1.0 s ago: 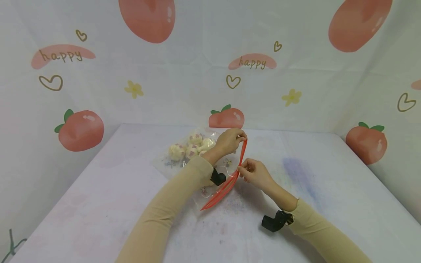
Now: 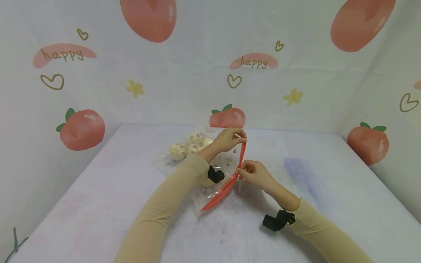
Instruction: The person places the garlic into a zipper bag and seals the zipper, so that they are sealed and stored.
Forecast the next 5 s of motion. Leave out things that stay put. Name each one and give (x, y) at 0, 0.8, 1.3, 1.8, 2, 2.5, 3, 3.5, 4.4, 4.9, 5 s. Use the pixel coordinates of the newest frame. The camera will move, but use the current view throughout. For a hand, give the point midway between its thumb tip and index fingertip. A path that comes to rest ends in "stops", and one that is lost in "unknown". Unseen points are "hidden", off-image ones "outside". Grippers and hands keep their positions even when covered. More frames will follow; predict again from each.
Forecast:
left hand: (245, 141) (244, 140) (243, 138) (242, 136) (242, 134) (240, 132) (238, 130) (237, 128) (233, 121) stops
right hand: (237, 174) (235, 177) (232, 180) (231, 184) (228, 189) (225, 193) (223, 198) (222, 203) (219, 209) (220, 205) (222, 196)

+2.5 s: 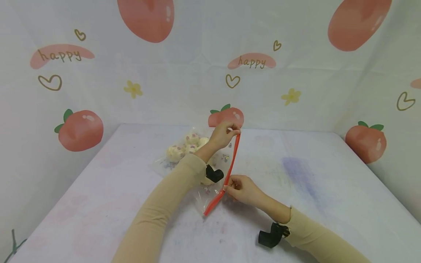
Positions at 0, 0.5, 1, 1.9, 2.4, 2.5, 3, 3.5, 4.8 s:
clear zipper bag of garlic with red seal: (199, 166) (199, 166) (198, 166) (197, 163) (196, 162) (196, 162) (199, 163) (203, 162) (210, 161)
left hand: (239, 132) (237, 130) (235, 128) (231, 121) (230, 122) (231, 123) (232, 127) (188, 128) (171, 160)
right hand: (224, 193) (222, 198) (221, 202) (218, 209) (219, 204) (221, 196) (232, 165) (236, 161) (243, 162)

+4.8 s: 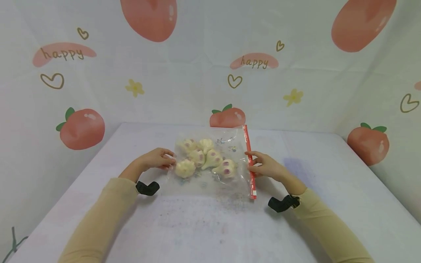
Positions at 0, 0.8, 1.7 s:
clear zipper bag of garlic with red seal: (212, 161) (219, 163) (220, 163)
right hand: (245, 163) (255, 164) (254, 155)

